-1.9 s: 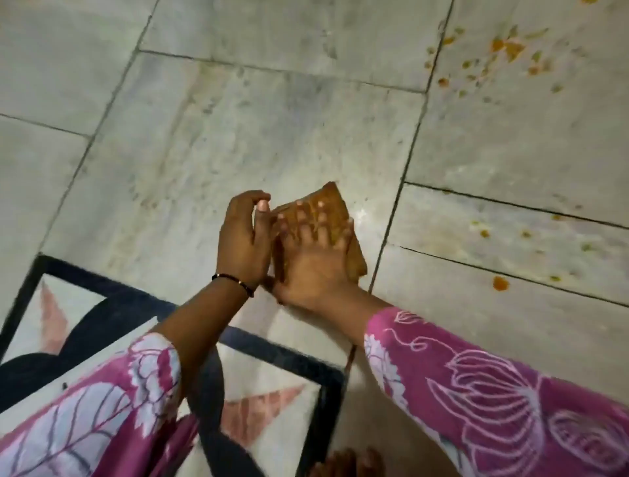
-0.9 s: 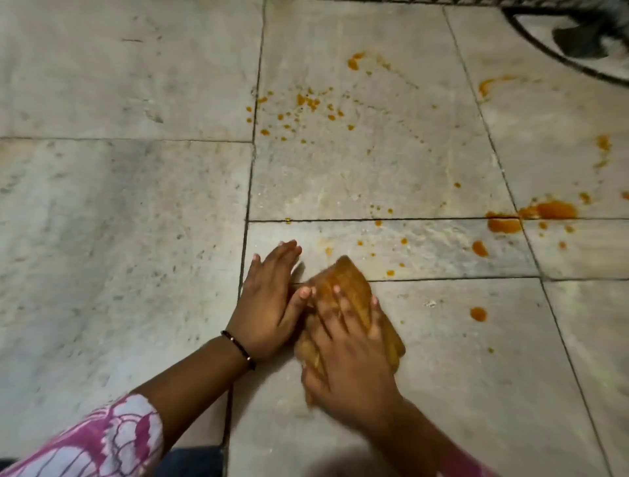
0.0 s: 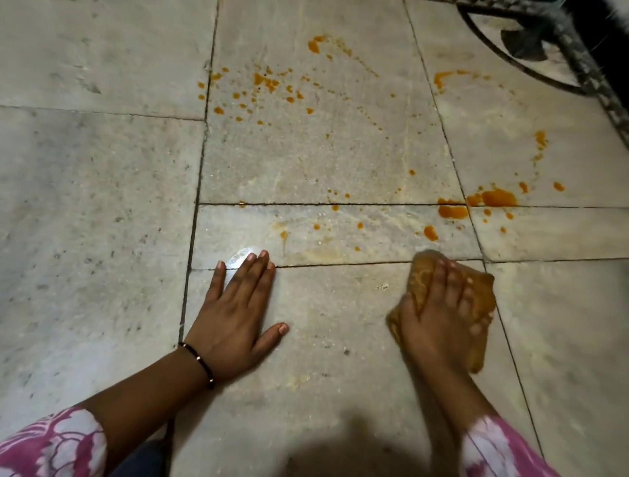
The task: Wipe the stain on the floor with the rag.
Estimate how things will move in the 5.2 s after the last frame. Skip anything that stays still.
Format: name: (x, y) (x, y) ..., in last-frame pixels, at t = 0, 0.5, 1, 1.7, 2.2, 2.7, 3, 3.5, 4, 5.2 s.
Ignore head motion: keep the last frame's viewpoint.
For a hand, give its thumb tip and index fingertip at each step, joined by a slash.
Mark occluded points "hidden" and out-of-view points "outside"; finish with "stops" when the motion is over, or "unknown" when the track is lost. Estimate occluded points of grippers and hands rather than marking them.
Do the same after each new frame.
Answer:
folded mustard-brown rag: (444, 310) (443, 308) (417, 310) (358, 218) (339, 212) (365, 237) (300, 247) (348, 234) (375, 244) (438, 237)
left hand: (284, 320)/(270, 268) (286, 320)/(270, 269) (285, 320)/(272, 270) (282, 319)/(246, 271) (267, 306)/(216, 242) (268, 306)/(223, 241) (267, 303)/(228, 244) (267, 305)/(233, 249) (266, 305)/(234, 248) (403, 259)/(378, 188)
right hand: (407, 291)/(442, 262) (408, 287)/(443, 256) (381, 309)/(397, 263) (320, 215)/(330, 180) (302, 209)/(306, 178) (336, 252)/(328, 214) (267, 271)/(260, 227) (304, 242)/(318, 201) (335, 255)/(346, 206) (430, 272)/(394, 236)

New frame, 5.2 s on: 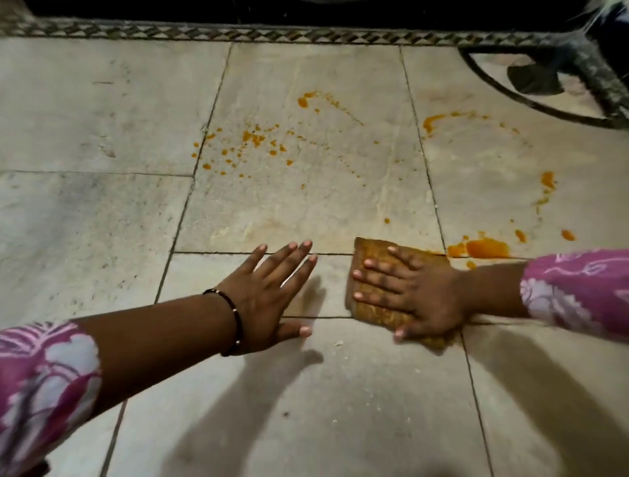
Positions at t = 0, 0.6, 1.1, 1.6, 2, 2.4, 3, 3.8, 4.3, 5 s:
folded mustard-brown rag: (403, 292) (459, 271) (577, 293) (512, 306) (415, 241) (452, 213) (498, 229) (403, 250) (412, 231) (455, 293)
left hand: (312, 328)/(313, 247) (387, 295)/(358, 256) (400, 309)/(371, 264) (396, 305)/(367, 262) (387, 296)/(347, 256) (389, 300)/(347, 260) (394, 304)/(351, 267) (394, 304)/(347, 269) (394, 305)/(350, 267) (397, 306)/(351, 264)
right hand: (392, 331)/(359, 288) (428, 296)/(416, 253) (538, 298)/(531, 260) (486, 335)/(466, 289) (393, 262)/(374, 230) (425, 229)/(411, 196) (463, 235)/(459, 201) (378, 268)/(365, 240) (383, 247)/(371, 221) (426, 314)/(407, 282)

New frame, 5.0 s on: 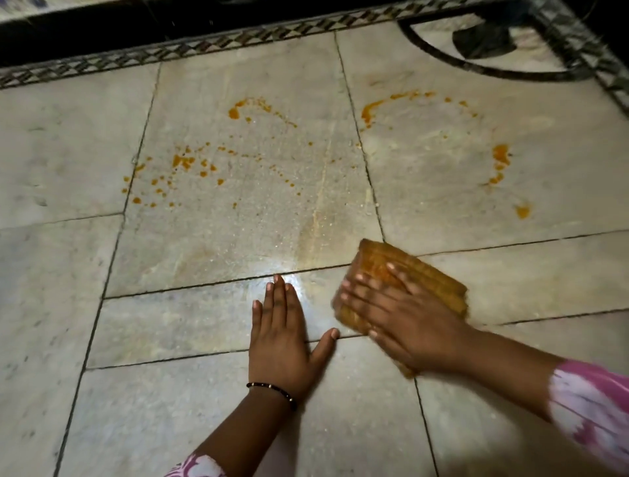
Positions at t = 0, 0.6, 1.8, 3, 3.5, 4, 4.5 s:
folded mustard-brown rag: (399, 301) (340, 261) (471, 288) (470, 228) (471, 201) (491, 279) (331, 227)
left hand: (335, 325)/(290, 283) (334, 325)/(288, 284) (413, 298)/(384, 220) (412, 299)/(384, 229) (413, 301)/(384, 226) (271, 270)/(292, 211) (258, 241)/(251, 205)
right hand: (369, 329)/(349, 294) (304, 284)/(290, 257) (436, 305)/(421, 273) (436, 233)/(430, 205) (433, 198)/(438, 172) (470, 297)/(459, 241) (301, 231)/(295, 191)

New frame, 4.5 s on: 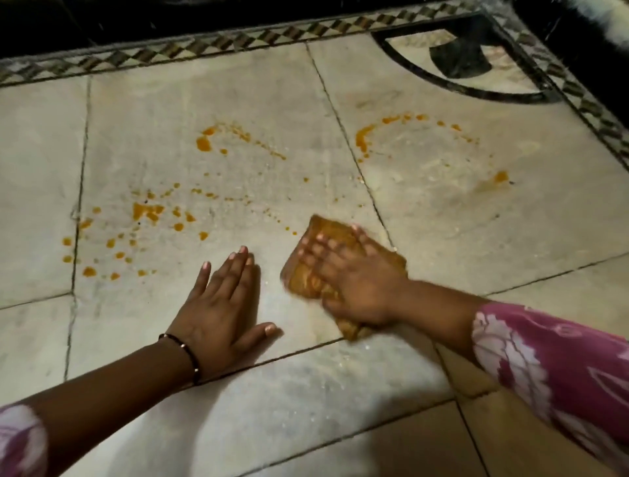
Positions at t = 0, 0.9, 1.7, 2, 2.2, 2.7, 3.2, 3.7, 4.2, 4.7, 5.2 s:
folded mustard-brown rag: (342, 273) (357, 278) (378, 295) (304, 259) (356, 323) (281, 284) (223, 356) (216, 279) (220, 284) (208, 317) (260, 260)
left hand: (278, 320)/(252, 264) (209, 318)/(181, 277) (231, 349)/(203, 293) (232, 350)/(203, 292) (231, 348)/(202, 292) (230, 347)/(199, 293) (69, 327)/(29, 299) (10, 330)/outside (99, 315)/(60, 290) (76, 326)/(67, 297) (72, 325)/(59, 306)
right hand: (319, 292)/(304, 243) (309, 285)/(325, 237) (332, 298)/(341, 253) (252, 271)/(265, 226) (309, 345)/(309, 294) (232, 306)/(227, 257) (155, 382)/(164, 350) (280, 214)/(271, 202) (223, 325)/(197, 325) (138, 349)/(157, 298) (199, 287)/(212, 237)

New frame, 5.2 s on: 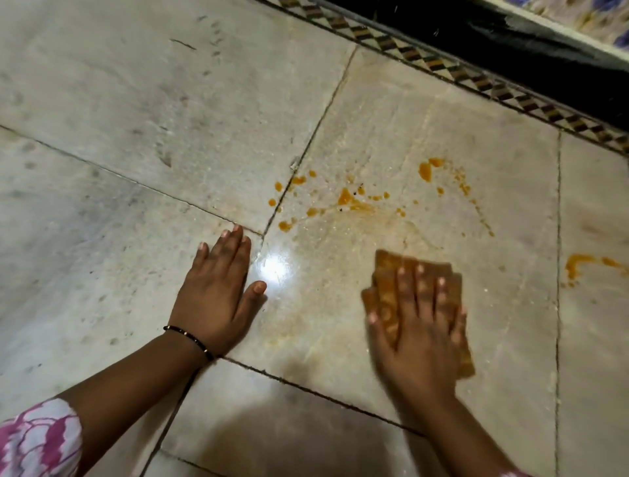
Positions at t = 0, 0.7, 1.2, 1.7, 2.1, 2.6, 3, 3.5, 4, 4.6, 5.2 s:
folded mustard-brown rag: (418, 313) (358, 371) (422, 304) (377, 221) (303, 204) (343, 271) (432, 262) (471, 276) (459, 307) (395, 213) (497, 370)
left hand: (266, 275)/(246, 239) (265, 274)/(245, 240) (272, 282)/(240, 232) (270, 282)/(236, 233) (270, 281)/(236, 233) (271, 282)/(238, 233) (272, 283)/(238, 233) (271, 285)/(239, 233) (270, 285)/(237, 234) (269, 285)/(239, 234) (361, 256)/(356, 200)
right hand: (373, 311)/(402, 270) (310, 378)/(333, 327) (387, 290)/(405, 260) (342, 211)/(349, 182) (264, 201)/(266, 171) (301, 262)/(315, 226) (396, 250)/(410, 220) (435, 244)/(466, 234) (420, 306)/(434, 268) (365, 207)/(375, 175) (460, 359)/(476, 322)

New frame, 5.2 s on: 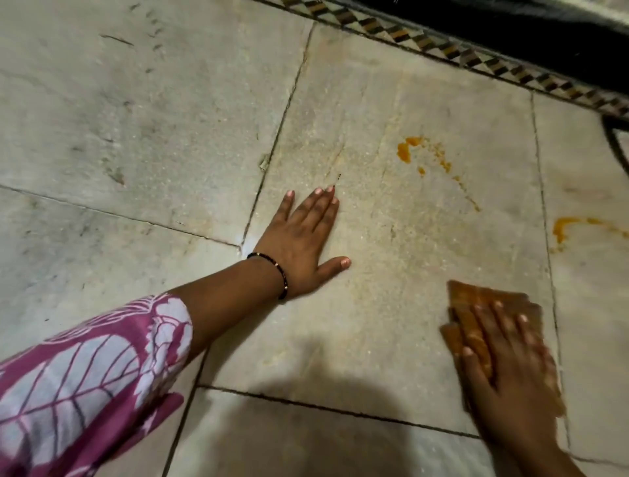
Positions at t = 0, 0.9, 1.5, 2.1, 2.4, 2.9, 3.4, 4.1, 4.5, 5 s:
folded mustard-brown rag: (499, 347) (456, 235) (494, 243) (483, 195) (465, 226) (400, 177) (363, 150) (351, 172) (421, 145) (472, 261)
left hand: (349, 253)/(335, 193) (348, 252)/(334, 192) (348, 255)/(335, 195) (349, 253)/(334, 194) (359, 264)/(354, 205) (360, 261)/(346, 190) (357, 256)/(333, 173) (358, 252)/(325, 170) (358, 252)/(326, 170) (363, 268)/(345, 191)
right hand: (464, 345)/(474, 303) (421, 210)/(440, 190) (463, 213)/(486, 197) (454, 170)/(469, 154) (440, 234)/(433, 201) (374, 194)/(364, 161) (331, 165)/(324, 133) (324, 195)/(312, 157) (381, 132)/(387, 108) (443, 257)/(439, 217)

